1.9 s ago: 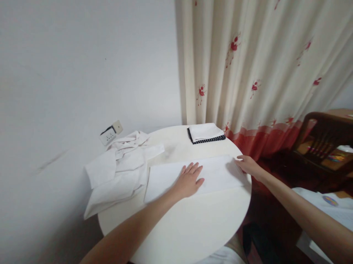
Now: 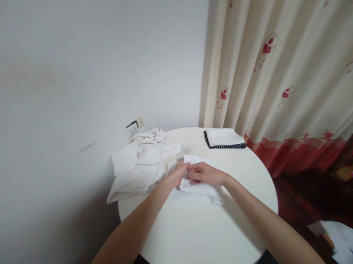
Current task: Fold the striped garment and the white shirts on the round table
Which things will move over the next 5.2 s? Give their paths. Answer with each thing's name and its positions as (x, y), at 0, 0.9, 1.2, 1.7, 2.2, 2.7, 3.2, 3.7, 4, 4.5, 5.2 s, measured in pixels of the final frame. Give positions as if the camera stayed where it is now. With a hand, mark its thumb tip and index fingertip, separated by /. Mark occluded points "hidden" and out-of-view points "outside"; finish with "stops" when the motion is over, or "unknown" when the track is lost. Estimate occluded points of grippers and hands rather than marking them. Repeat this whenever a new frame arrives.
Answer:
folded white shirt: (199, 186) (190, 184) (189, 186) (188, 187) (192, 191) (191, 189) (193, 193) stops
left hand: (195, 162)/(196, 164) (177, 172)/(178, 167) (173, 179)/(176, 165) (178, 168)/(178, 153) (198, 173)/(199, 165) (187, 168)/(187, 162) (194, 174)/(198, 165) (195, 172)/(197, 164) stops
right hand: (191, 176)/(187, 174) (202, 163)/(200, 162) (201, 166)/(200, 163) (202, 165)/(201, 161) (202, 168)/(196, 162) (203, 170)/(197, 163) (206, 203)/(192, 181) (208, 200)/(197, 187) (202, 172)/(197, 163) (202, 171)/(198, 163) (206, 171)/(205, 163)

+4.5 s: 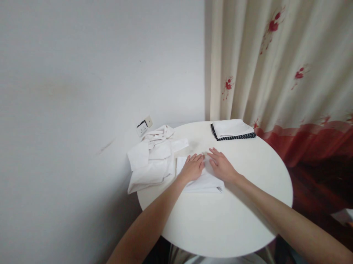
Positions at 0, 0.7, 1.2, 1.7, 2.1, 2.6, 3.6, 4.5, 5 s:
left hand: (203, 163)/(204, 157) (202, 162)/(203, 155) (190, 157)/(191, 156) (183, 156)/(187, 157) (203, 165)/(207, 157) (200, 163)/(200, 156) (199, 162)/(201, 156) (203, 162)/(206, 156) (198, 161)/(197, 155)
right hand: (211, 162)/(206, 155) (215, 161)/(214, 154) (206, 169)/(203, 161) (214, 159)/(214, 153) (206, 165)/(204, 155) (213, 162)/(215, 153) (208, 163)/(207, 154) (209, 163)/(205, 155) (215, 158)/(214, 153)

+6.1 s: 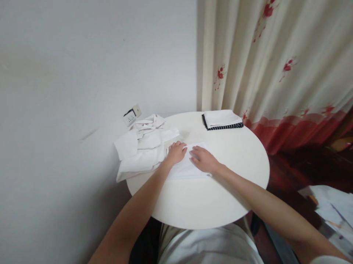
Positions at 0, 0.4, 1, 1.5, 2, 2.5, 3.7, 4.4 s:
folded white shirt: (186, 164) (186, 164) (186, 164) (186, 164) (188, 160) (187, 161) (228, 132) (229, 134)
folded striped garment and white shirt stack: (222, 120) (222, 120) (220, 120) (226, 136) (231, 136) stops
left hand: (186, 148)/(186, 146) (186, 148)/(187, 146) (186, 150)/(188, 147) (178, 151)/(174, 140) (172, 162)/(168, 159) (172, 164)/(168, 166) (212, 134)/(210, 127) (220, 128)/(219, 123)
right hand: (193, 157)/(191, 152) (219, 133)/(219, 133) (220, 129)/(221, 130) (229, 148)/(230, 150) (206, 157)/(208, 160) (199, 157)/(198, 153) (237, 127)/(240, 127) (237, 122)/(239, 125)

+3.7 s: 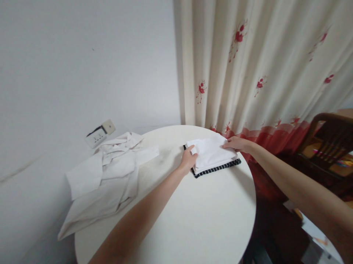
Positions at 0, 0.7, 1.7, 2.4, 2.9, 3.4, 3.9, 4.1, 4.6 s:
folded white shirt: (212, 152) (213, 153) (211, 152) (211, 152) (206, 136) (205, 132) stops
folded striped garment and white shirt stack: (213, 166) (213, 166) (213, 166) (212, 166) (207, 145) (206, 141) stops
left hand: (195, 154)/(193, 146) (204, 147)/(203, 140) (189, 144)/(184, 141) (197, 172)/(193, 160) (188, 171)/(190, 163) (175, 175)/(179, 170) (154, 163)/(158, 160) (125, 159)/(127, 153) (125, 164)/(126, 159)
right hand: (221, 145)/(224, 144) (221, 139)/(223, 141) (227, 135)/(227, 137) (213, 172)/(213, 171) (207, 151)/(209, 149) (205, 146)/(208, 144) (207, 150)/(210, 148) (207, 152)/(208, 149) (205, 154)/(206, 151)

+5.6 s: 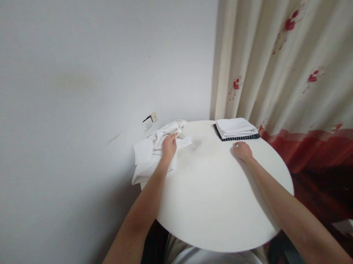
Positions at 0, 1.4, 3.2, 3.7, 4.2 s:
loose white long-sleeved shirt: (163, 142) (193, 146) (216, 172) (215, 175) (213, 177)
left hand: (174, 139)/(179, 134) (183, 142)/(187, 141) (192, 147)/(193, 147) (193, 147)/(194, 149) (182, 147)/(181, 139)
right hand: (235, 146)/(235, 145) (225, 146)/(220, 144) (280, 136)/(276, 138) (233, 146)/(231, 138) (215, 147)/(209, 141)

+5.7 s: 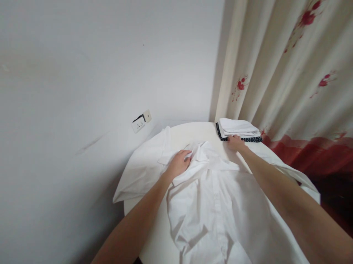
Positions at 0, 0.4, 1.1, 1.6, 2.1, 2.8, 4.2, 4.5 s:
folded striped garment and white shirt stack: (239, 137) (256, 142) stops
loose white long-sleeved shirt: (218, 205) (218, 206) (216, 203) (222, 202) (222, 198) (208, 186) (225, 216) (223, 220)
left hand: (189, 158)/(193, 152) (187, 159)/(190, 153) (137, 128)/(139, 122) (151, 133)/(153, 128) (201, 150)/(197, 151) (174, 146)/(172, 136) (161, 253)/(168, 250) outside
right hand: (229, 142)/(229, 140) (224, 147)/(224, 147) (219, 165)/(217, 164) (240, 143)/(237, 146) (234, 150)/(235, 152) (234, 142)/(236, 139) (320, 255)/outside outside

